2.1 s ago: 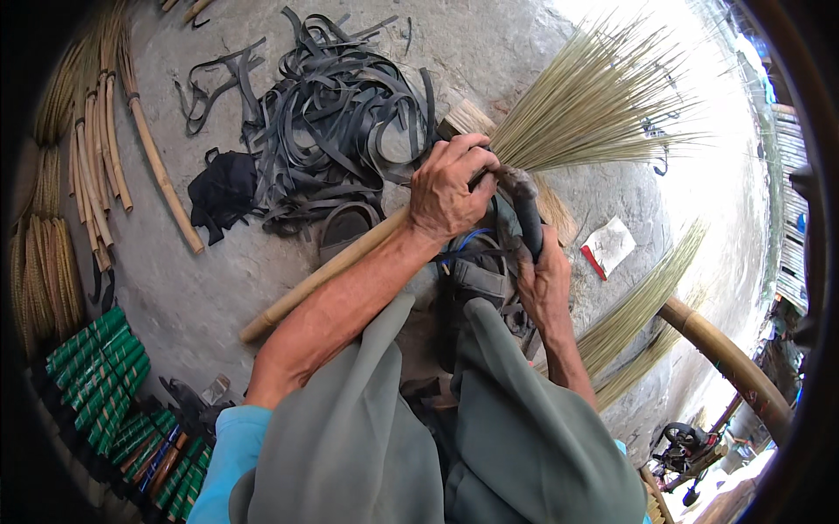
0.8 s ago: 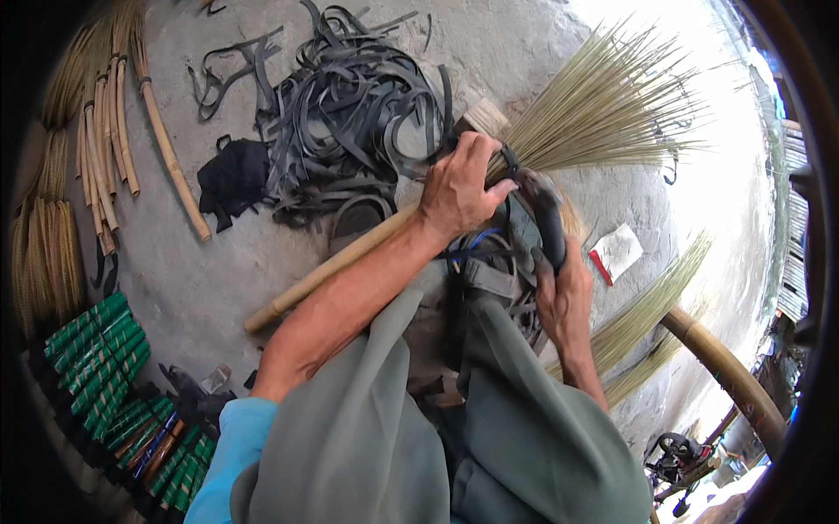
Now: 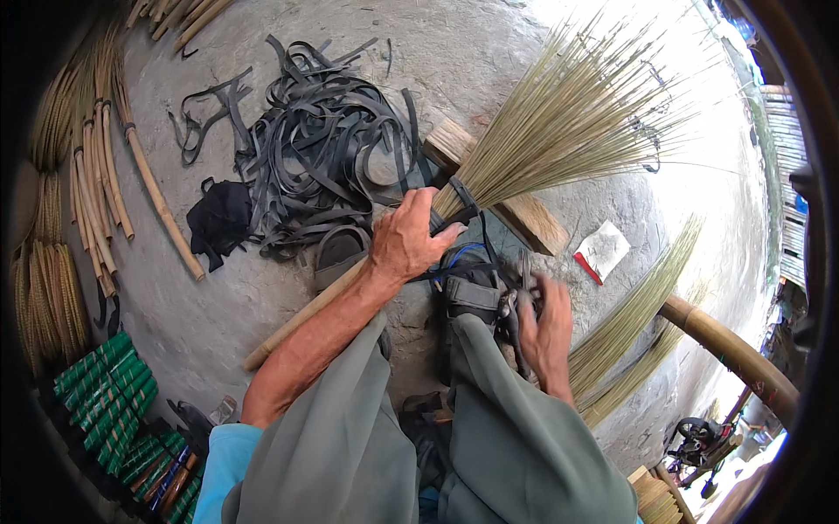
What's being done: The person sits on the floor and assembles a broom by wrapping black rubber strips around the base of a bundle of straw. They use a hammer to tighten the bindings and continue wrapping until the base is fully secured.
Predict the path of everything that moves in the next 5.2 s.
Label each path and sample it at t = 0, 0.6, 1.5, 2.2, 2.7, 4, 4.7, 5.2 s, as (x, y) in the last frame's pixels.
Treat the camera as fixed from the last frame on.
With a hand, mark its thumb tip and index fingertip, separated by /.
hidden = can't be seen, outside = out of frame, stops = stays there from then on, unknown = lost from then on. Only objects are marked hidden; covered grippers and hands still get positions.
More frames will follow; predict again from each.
straw broom with bamboo handle: (475, 189) (473, 188) (470, 184) (471, 184) (472, 184) (459, 195) stops
hammer with black handle: (527, 299) (515, 334) (515, 334) (515, 334) (515, 334) (515, 334) (515, 334) hidden
wide black wrapping strip: (439, 272) (439, 272) (439, 272) (439, 272) (439, 272) (445, 236) (474, 263) (457, 229)
left hand: (458, 230)/(434, 192) (457, 228)/(432, 197) (455, 223)/(430, 185) (456, 224)/(435, 188) (458, 225)/(435, 185) (443, 223)/(418, 207) (443, 219)/(418, 203) (433, 221)/(414, 209)
right hand: (524, 301)/(537, 276) (515, 171)/(508, 179) (511, 187)/(513, 178) (539, 161)/(540, 151) (512, 144)/(519, 149) (469, 244)/(483, 215) (559, 379)/(557, 364) (467, 237)/(481, 219)

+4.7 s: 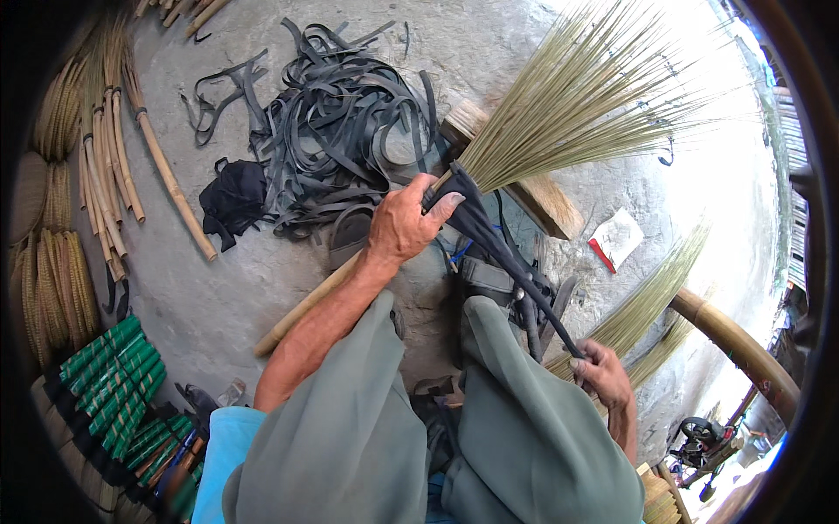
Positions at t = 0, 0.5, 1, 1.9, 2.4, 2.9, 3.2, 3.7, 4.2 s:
straw broom with bamboo handle: (476, 172) (473, 177) (474, 176) (460, 143) (474, 174) stops
wide black wrapping strip: (492, 242) (466, 210) (471, 220) (450, 181) (462, 207) stops
left hand: (461, 198)/(436, 183) (451, 200)/(432, 189) (453, 199)/(435, 185) (432, 200)/(421, 146) (442, 207)/(428, 175) (422, 213)/(422, 203) (426, 213)/(425, 203) (425, 217)/(425, 209) (438, 216)/(434, 185)
right hand: (572, 365)/(570, 351) (485, 218)/(498, 201) (490, 228)/(477, 230) (470, 174)/(459, 191) (486, 217)/(473, 241) (507, 217)/(510, 221) (508, 197)/(494, 200) (495, 217)/(493, 225) (491, 204)/(485, 215)

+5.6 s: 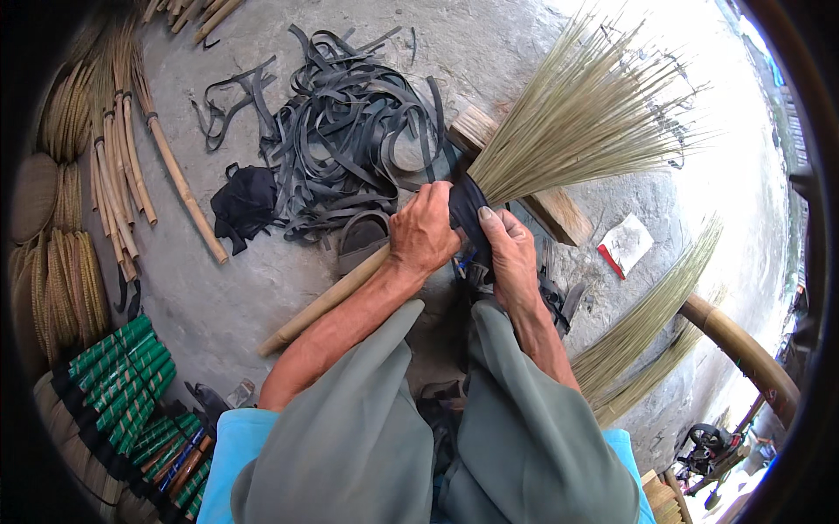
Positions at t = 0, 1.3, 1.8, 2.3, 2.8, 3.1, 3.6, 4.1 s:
wide black wrapping strip: (469, 212) (476, 209) (473, 212) (469, 198) (470, 198) (463, 189) (456, 189) (471, 185)
left hand: (458, 225)/(445, 186) (468, 164)/(460, 171) (456, 157)/(446, 159) (456, 159)/(449, 162) (463, 174)/(453, 163) (477, 192)/(455, 163) (476, 191)/(455, 162) (489, 190)/(469, 159)
right hand: (484, 204)/(482, 231) (482, 196)/(483, 219) (483, 198)/(479, 207) (478, 195)/(475, 216) (477, 197)/(471, 214) (479, 197)/(469, 213) (620, 256)/(619, 254) (609, 245)/(612, 242)

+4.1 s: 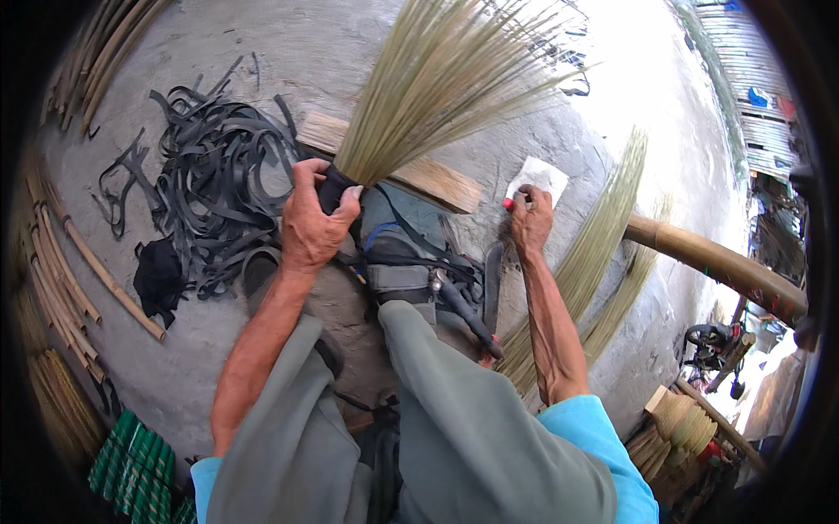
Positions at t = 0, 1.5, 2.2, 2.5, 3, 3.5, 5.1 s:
hammer with black handle: (463, 310) (463, 310) (463, 310) (463, 310) (464, 298) (428, 243) (402, 206)
wide black wrapping strip: (334, 191) (349, 185) (345, 190) (338, 193) (340, 188) (339, 188) (344, 177)
left hand: (353, 190)/(325, 167) (361, 190)/(335, 158) (353, 193)/(348, 175) (351, 189)/(345, 173) (351, 179)/(342, 170) (353, 181)/(346, 171) (360, 187)/(324, 157)
right hand: (520, 196)/(524, 192) (373, 186)/(384, 189) (362, 186)/(375, 185) (354, 194)/(366, 182) (471, 318)/(478, 302) (432, 265)/(437, 242) (420, 232)/(430, 220)

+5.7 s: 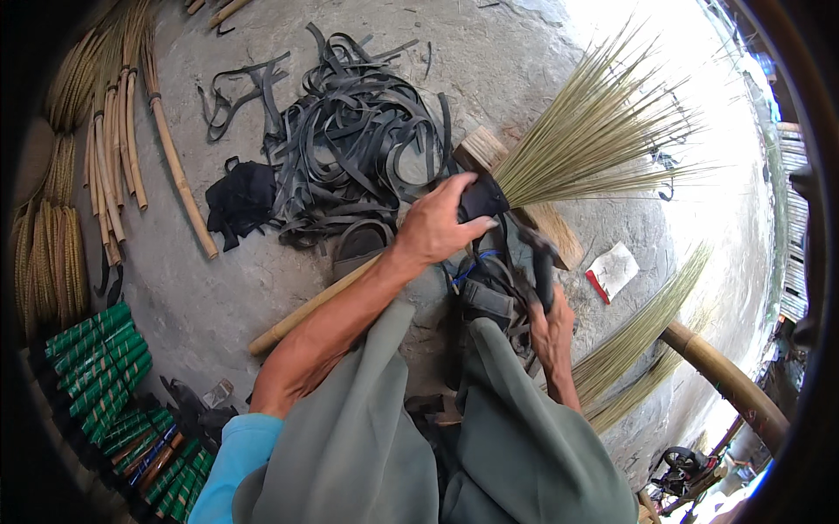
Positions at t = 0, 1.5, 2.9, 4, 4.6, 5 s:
straw broom with bamboo handle: (507, 185) (508, 188) (505, 186) (515, 212) (515, 204) (519, 204)
hammer with black handle: (543, 272) (566, 332) stops
wide black wrapping strip: (484, 199) (486, 220) (482, 216) (486, 227) stops
left hand: (489, 223)/(472, 175) (464, 221)/(461, 189) (445, 226)/(448, 216) (456, 244)/(454, 216) (475, 244)/(454, 214) (455, 240)/(463, 228)
right hand: (534, 298)/(541, 292) (487, 244)/(484, 262) (497, 252)/(507, 268) (486, 243)/(496, 262) (497, 253)/(491, 276) (503, 255)/(495, 271)

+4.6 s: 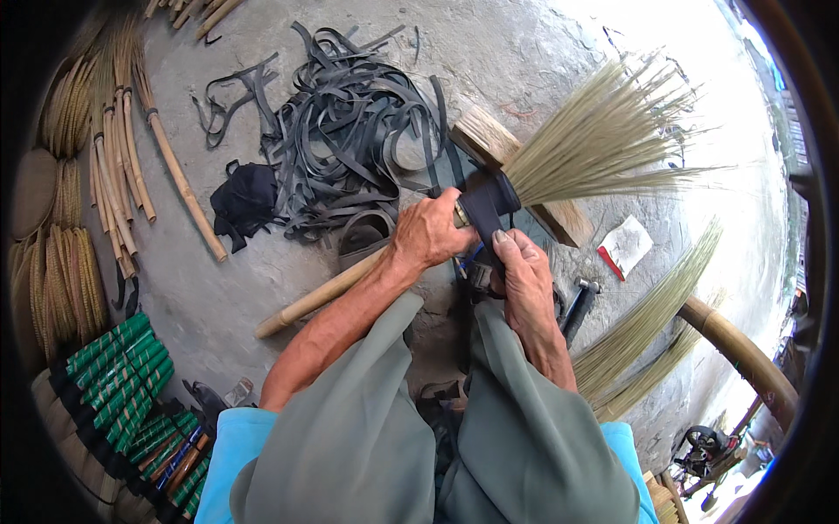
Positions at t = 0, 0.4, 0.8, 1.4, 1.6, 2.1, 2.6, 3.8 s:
straw broom with bamboo handle: (518, 182) (519, 182) (497, 153) (526, 187) (527, 186) (509, 165) (509, 165) (522, 181)
wide black wrapping strip: (486, 207) (488, 211) (469, 178) (496, 209) (492, 210) (479, 187) (480, 191) (486, 204)
left hand: (479, 226)/(455, 196) (457, 223)/(463, 210) (430, 189)/(432, 173) (467, 230)/(472, 206) (458, 229)/(468, 218) (468, 218)/(444, 171) (460, 215)/(461, 192) (463, 229)/(460, 209)
right hand: (499, 234)/(495, 257) (507, 236)/(501, 252) (470, 194)/(484, 213) (498, 234)/(494, 246) (508, 232)/(505, 239) (477, 200)/(489, 219) (485, 218)/(493, 243) (485, 233)/(484, 251)

